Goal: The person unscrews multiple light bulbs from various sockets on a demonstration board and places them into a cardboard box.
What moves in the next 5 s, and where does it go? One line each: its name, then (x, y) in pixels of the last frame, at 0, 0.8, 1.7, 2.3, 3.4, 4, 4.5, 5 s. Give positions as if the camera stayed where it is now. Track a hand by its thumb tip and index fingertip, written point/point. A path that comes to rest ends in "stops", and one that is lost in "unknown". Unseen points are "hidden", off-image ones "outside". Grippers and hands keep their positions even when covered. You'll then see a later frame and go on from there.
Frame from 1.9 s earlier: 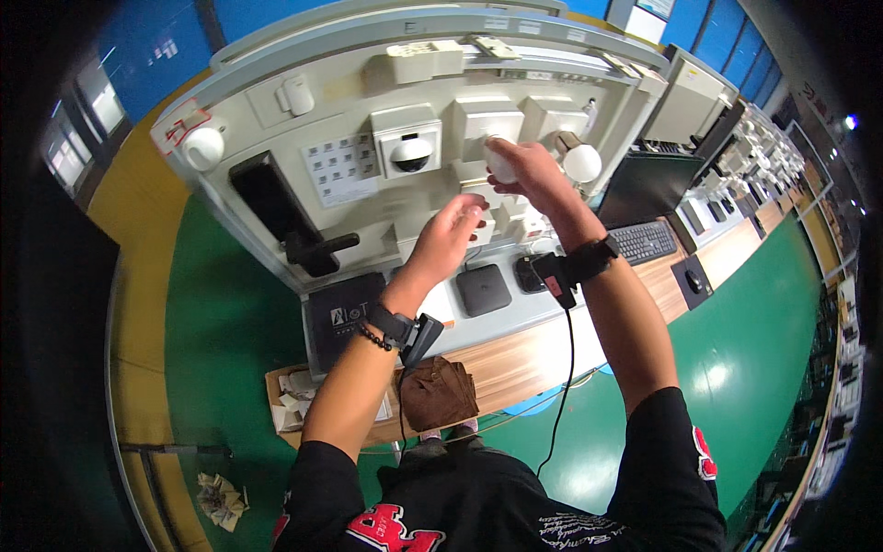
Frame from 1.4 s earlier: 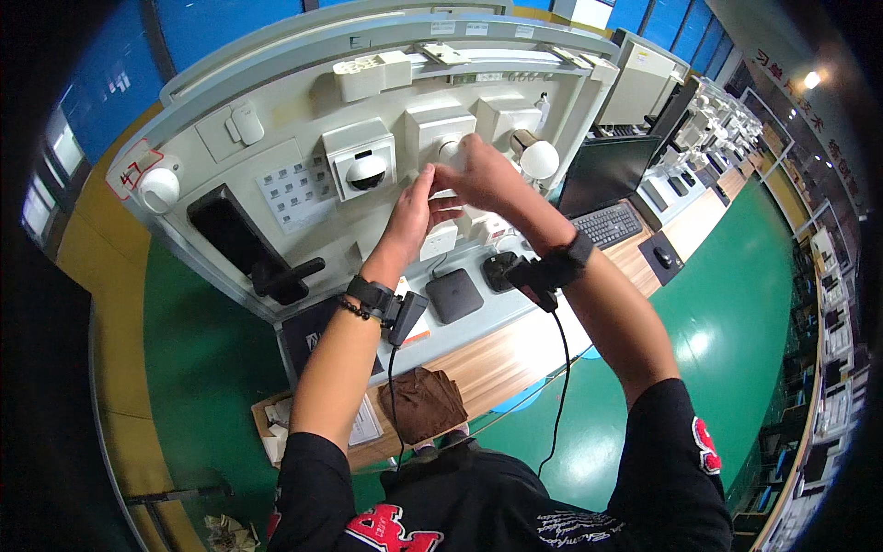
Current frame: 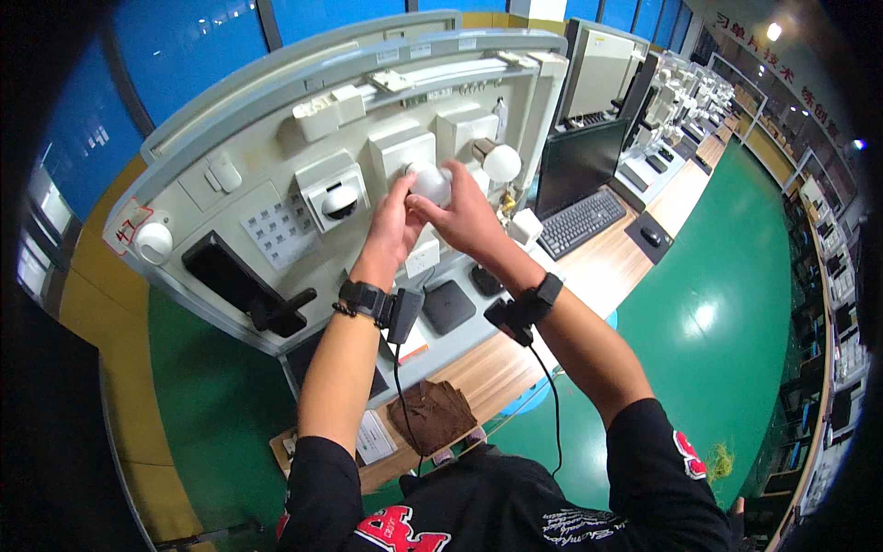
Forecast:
white light bulb: (429, 184) (426, 189) (438, 315) (471, 375) (479, 381) (465, 227) (465, 201) (463, 204)
left hand: (408, 174)/(423, 175) (408, 175)/(424, 176) (436, 299)/(437, 295) (473, 383)/(469, 368) (480, 389)/(477, 371) (458, 191)/(468, 197) (471, 149)/(479, 166) (474, 151)/(481, 167)
right hand: (419, 200)/(446, 165) (428, 178)/(433, 189) (492, 148)/(489, 159) (488, 148)/(481, 153) (483, 149)/(482, 157) (475, 163)/(491, 156) (488, 172)/(504, 145) (488, 184)/(501, 146)

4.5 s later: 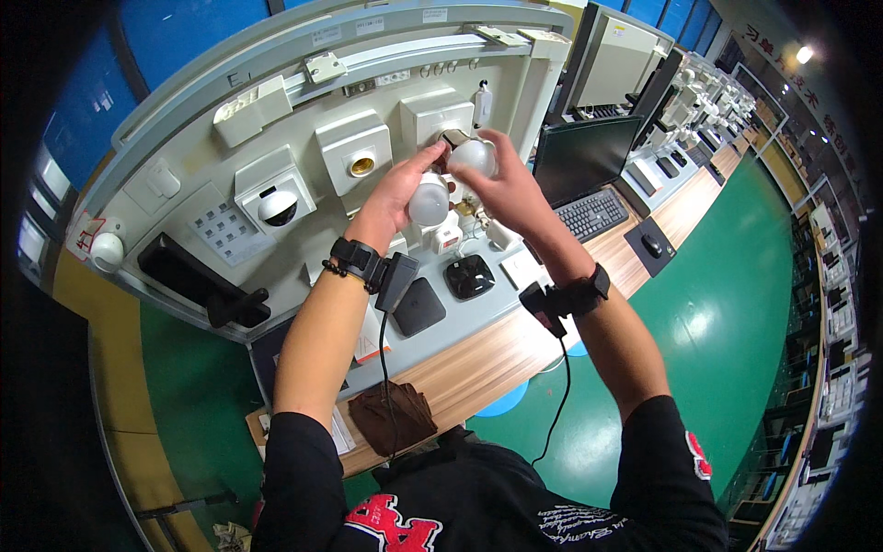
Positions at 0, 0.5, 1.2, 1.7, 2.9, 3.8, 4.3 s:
white light bulb: (429, 200) (427, 204) (428, 206) (423, 206) (432, 204) (307, 472) (284, 489)
light bulb with silver base: (470, 156) (463, 159) (469, 161) (467, 161) (472, 176) (298, 439) (278, 471)
left hand: (440, 140)/(450, 159) (443, 142)/(453, 160) (447, 140)/(464, 159) (441, 144)/(455, 164) (452, 143)/(468, 162) (276, 440)/(295, 436) (268, 469)/(274, 468)
right hand: (455, 170)/(482, 136) (456, 183)/(475, 138) (461, 183)/(480, 135) (452, 174)/(483, 144) (475, 201)/(467, 150) (432, 447)/(422, 428) (391, 509)/(388, 500)

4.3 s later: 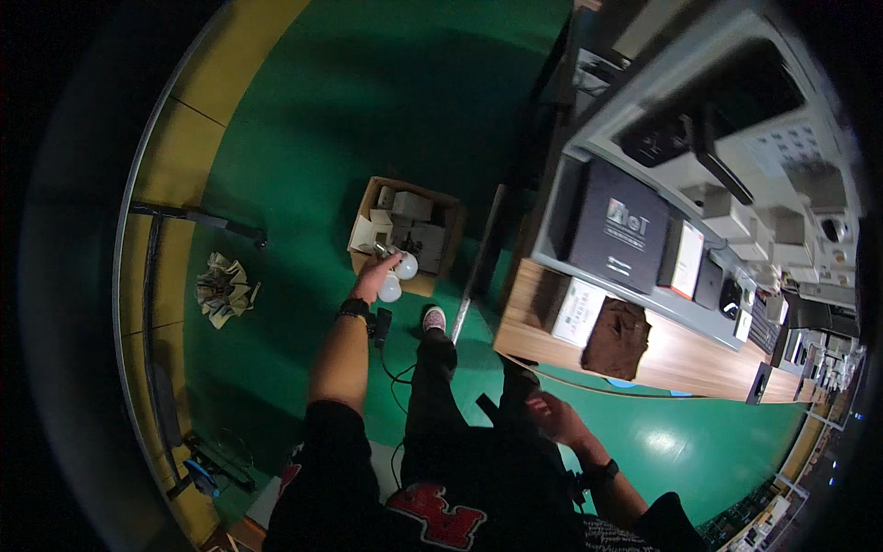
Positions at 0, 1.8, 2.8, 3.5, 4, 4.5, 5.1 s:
white light bulb: (389, 287) (394, 329) (659, 398) stops
open cardboard box: (404, 235) (415, 238) (393, 280) (423, 342) (577, 420) (652, 419) (655, 384)
left hand: (396, 254)/(398, 255) (405, 271)/(403, 272) (385, 300)/(389, 287) (294, 354)/(292, 325) (468, 438)/(479, 386) (599, 413)/(620, 375) (598, 395)/(599, 358)
right hand: (532, 412)/(530, 398) (470, 287)/(465, 286) (452, 354)/(459, 346) (516, 445)/(517, 447) (611, 511)/(608, 504) (673, 471)/(670, 467) (696, 442)/(693, 432)

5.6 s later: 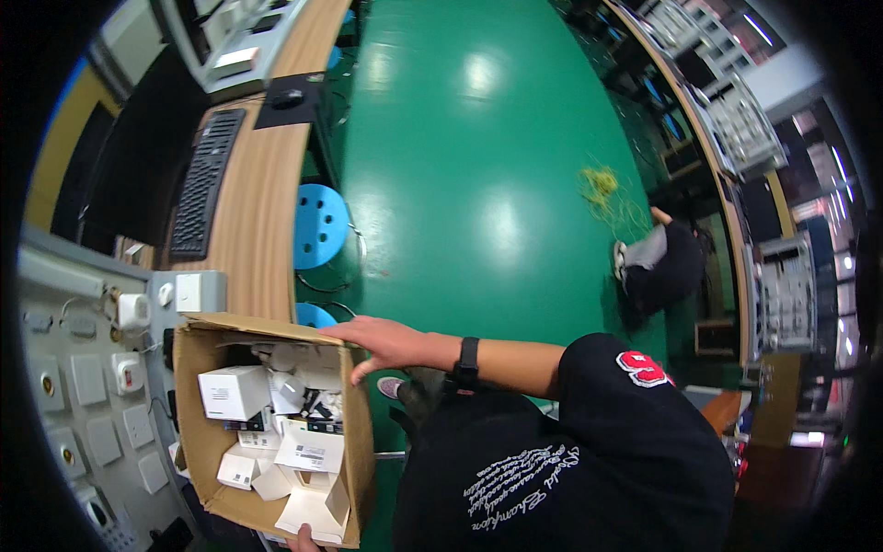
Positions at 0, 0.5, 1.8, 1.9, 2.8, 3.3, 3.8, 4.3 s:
open cardboard box: (273, 425) (378, 367) (475, 315) (474, 312) (428, 327) (380, 364) (388, 358) (366, 375)
long wood-coloured desk edging strip: (334, 330) (334, 330) (334, 330) (334, 330) (296, 403) (270, 413) (274, 419) (280, 426)
left hand: (304, 527)/(300, 517) (357, 483)/(335, 466) (474, 372)/(444, 351) (475, 369)/(443, 347) (323, 453)/(298, 453) (291, 488)/(286, 475) (309, 477)/(291, 480) (329, 476)/(316, 474)
right hand: (357, 385)/(321, 326) (492, 344)/(486, 311) (604, 310)/(600, 315) (604, 309)/(599, 312) (514, 316)/(510, 318) (446, 332)/(445, 334) (437, 330)/(437, 333) (420, 340)/(422, 343)

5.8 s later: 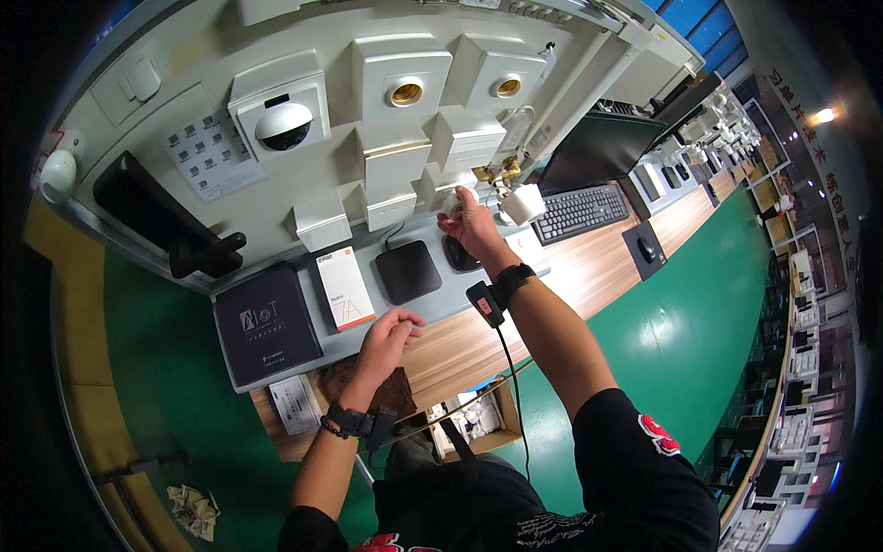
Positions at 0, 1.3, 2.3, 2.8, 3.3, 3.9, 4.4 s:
white smart plug with red label: (454, 201) (439, 340) (465, 413) (581, 440) (524, 412) (526, 403) (498, 421)
left hand: (410, 325)/(419, 324) (437, 354)/(429, 328) (436, 412)/(430, 392) (507, 445)/(505, 414) (431, 491)/(429, 482) stops
right hand: (459, 186)/(452, 203) (537, 214)/(525, 222) (525, 265)/(522, 266) (510, 424)/(503, 418) (481, 434)/(493, 428) (488, 429)/(498, 424) (485, 449)/(480, 450)

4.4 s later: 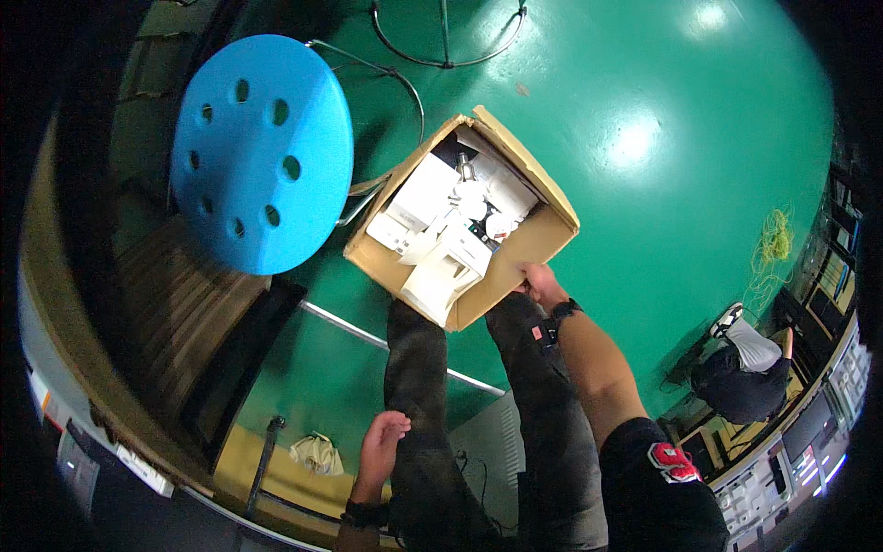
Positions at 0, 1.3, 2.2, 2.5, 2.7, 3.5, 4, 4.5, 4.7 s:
open cardboard box: (461, 221) outside hidden hidden hidden hidden hidden hidden hidden
left hand: (393, 428)/(397, 421) (229, 544)/(219, 522) (180, 529)/(176, 505) (184, 531)/(175, 504) (189, 537)/(172, 508) unknown
right hand: (511, 263)/(506, 264) outside unknown

